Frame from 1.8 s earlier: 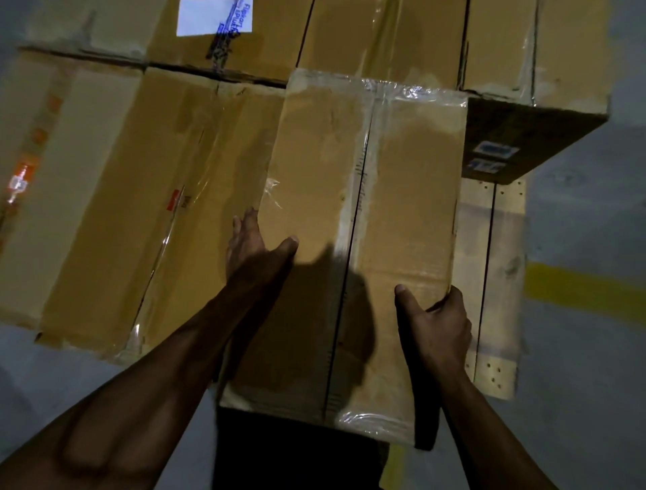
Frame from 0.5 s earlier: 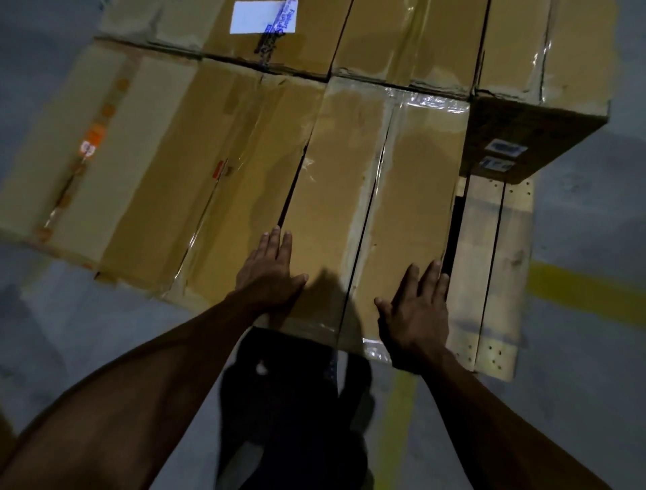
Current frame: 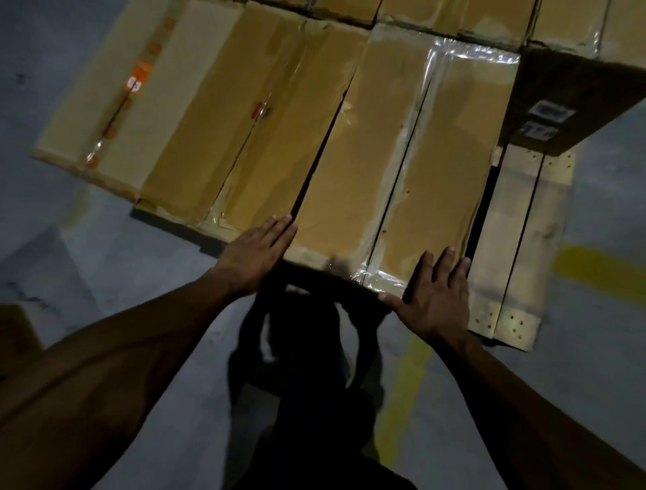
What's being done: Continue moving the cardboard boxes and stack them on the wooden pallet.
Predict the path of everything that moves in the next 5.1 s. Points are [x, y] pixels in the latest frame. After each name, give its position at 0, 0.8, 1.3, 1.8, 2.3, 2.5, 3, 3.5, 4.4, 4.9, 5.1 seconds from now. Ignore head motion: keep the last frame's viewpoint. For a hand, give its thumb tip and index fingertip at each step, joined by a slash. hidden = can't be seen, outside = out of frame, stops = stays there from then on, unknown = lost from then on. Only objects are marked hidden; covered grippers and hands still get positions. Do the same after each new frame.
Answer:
brown cardboard box with clear tape: [404, 157] [402, 159] [400, 122] stops
left hand: [263, 255]/[293, 217] [263, 258]/[285, 228] [295, 278]/[288, 253] [56, 282]/[91, 289] outside outside outside outside outside outside outside
right hand: [380, 289]/[434, 250] [379, 289]/[431, 251] [349, 309]/[370, 301] [179, 238]/[234, 198] outside outside outside outside outside outside outside

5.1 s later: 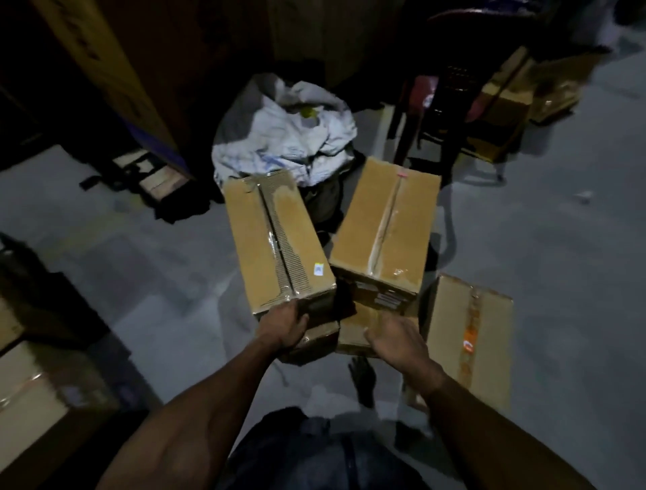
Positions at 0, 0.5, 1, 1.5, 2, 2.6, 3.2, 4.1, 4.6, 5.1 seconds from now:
cardboard box with torn top and QR sticker: [278, 242] [278, 242] [277, 244] [277, 252] [273, 260] [205, 257] [36, 248] outside outside outside
left hand: [307, 314]/[299, 307] [273, 273]/[260, 272] [246, 245]/[241, 262] [246, 237]/[242, 264] [245, 247]/[246, 261] [138, 251]/[150, 285] outside outside outside outside
right hand: [364, 329]/[373, 319] [316, 264]/[325, 256] [297, 230]/[320, 219] [292, 230]/[306, 234] [287, 227]/[301, 232] [207, 202]/[230, 202] outside/[37, 195] outside outside outside

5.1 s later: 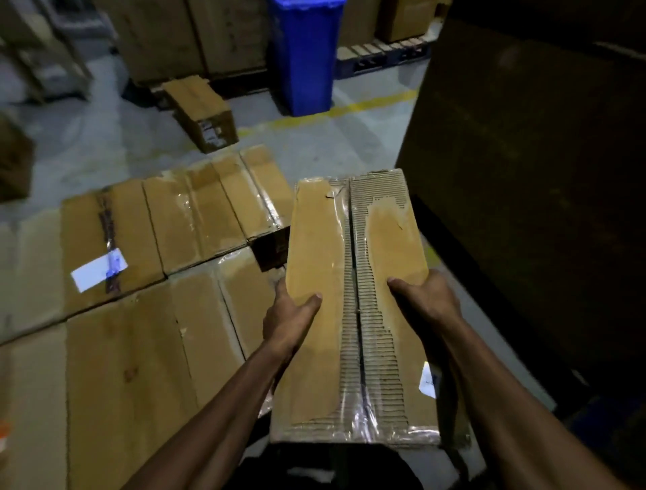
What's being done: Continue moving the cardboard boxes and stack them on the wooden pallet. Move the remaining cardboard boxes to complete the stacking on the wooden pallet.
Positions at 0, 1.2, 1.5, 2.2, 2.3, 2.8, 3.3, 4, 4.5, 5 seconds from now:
cardboard box with torn top and QR sticker: [358, 303] [330, 298] [323, 299] [318, 296] [318, 296] [320, 297] [318, 304] stops
left hand: [320, 292]/[290, 274] [309, 311]/[279, 307] [305, 312]/[273, 310] [302, 310]/[274, 305] [303, 309]/[274, 304] [325, 355]/[297, 349] [307, 383]/[301, 361] [313, 384]/[298, 357] [278, 470]/[252, 459] outside
right hand: [388, 274]/[414, 281] [342, 284]/[354, 279] [337, 286]/[346, 280] [332, 286]/[344, 277] [332, 286]/[346, 273] [349, 343]/[354, 312] [351, 362]/[353, 318] [350, 365]/[355, 345] [305, 431]/[308, 400] outside

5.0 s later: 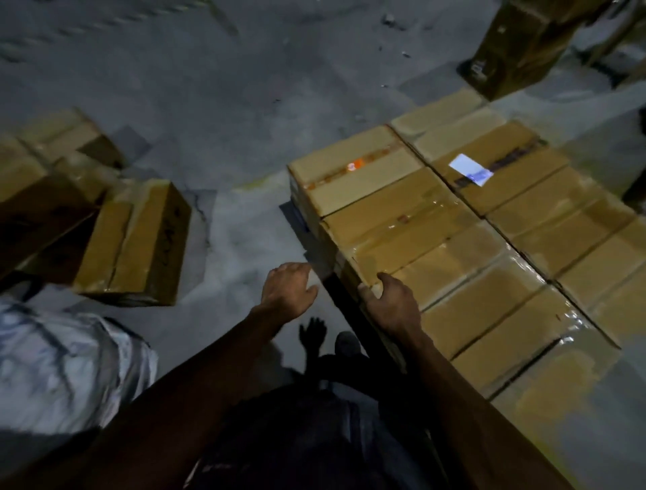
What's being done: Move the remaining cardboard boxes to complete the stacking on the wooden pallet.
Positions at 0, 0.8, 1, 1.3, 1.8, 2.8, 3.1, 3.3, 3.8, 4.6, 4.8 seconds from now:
left hand: [317, 282]/[307, 262] [237, 154]/[223, 151] [215, 122]/[204, 124] [180, 73]/[175, 83] [139, 49]/[131, 52] outside outside outside outside [5, 99]/[16, 103] [25, 114]/[32, 119]
right hand: [361, 285]/[378, 279] [276, 148]/[289, 145] [251, 119]/[266, 115] [212, 69]/[230, 68] [161, 22]/[173, 23] outside outside outside outside outside [2, 133]/[12, 151]

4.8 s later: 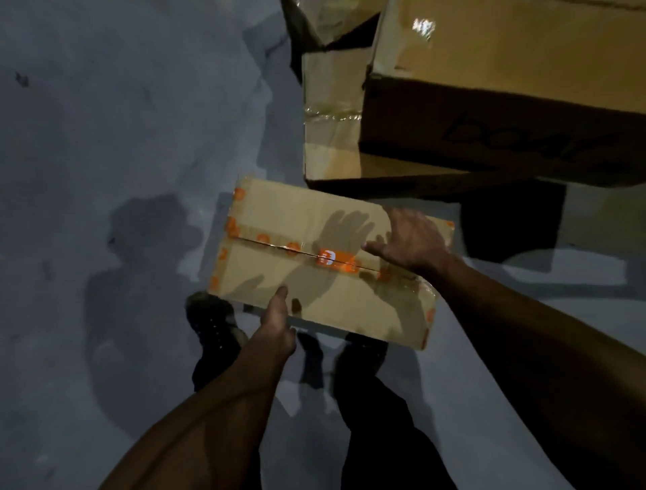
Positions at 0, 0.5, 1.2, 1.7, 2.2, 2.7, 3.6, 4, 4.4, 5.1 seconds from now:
cardboard box with orange-printed tape: [328, 260] [329, 260] [251, 230] [241, 229] [113, 184] outside hidden hidden hidden hidden
left hand: [289, 287]/[287, 302] [295, 288]/[313, 288] [216, 244]/[204, 247] [211, 250]/[207, 245] [53, 185]/[59, 179] outside unknown
right hand: [361, 242]/[383, 211] [349, 231]/[371, 203] [287, 246]/[316, 230] [259, 230]/[294, 225] [122, 169]/[208, 178] unknown

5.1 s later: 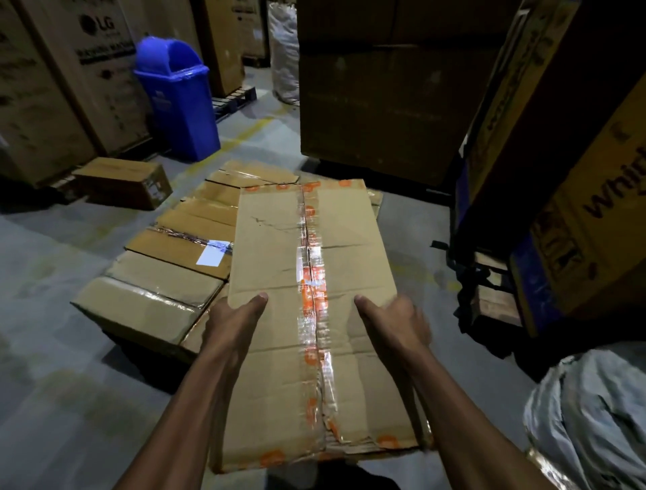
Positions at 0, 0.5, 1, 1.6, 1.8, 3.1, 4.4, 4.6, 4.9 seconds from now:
cardboard box with orange-printed tape: [316, 308] [297, 248] [261, 242] [269, 271] [274, 289] [267, 304] [269, 297] stops
left hand: [264, 292]/[253, 299] [254, 243]/[248, 252] [222, 237]/[210, 254] [241, 283]/[229, 310] [246, 305]/[234, 348] [321, 362]/[275, 374] [323, 361]/[280, 363] stops
right hand: [359, 293]/[385, 304] [331, 229]/[351, 236] [289, 218]/[310, 223] [279, 242]/[293, 241] [283, 256]/[295, 259] [331, 313]/[314, 289] [327, 303]/[316, 288] [329, 305]/[318, 290] [327, 306]/[323, 297]

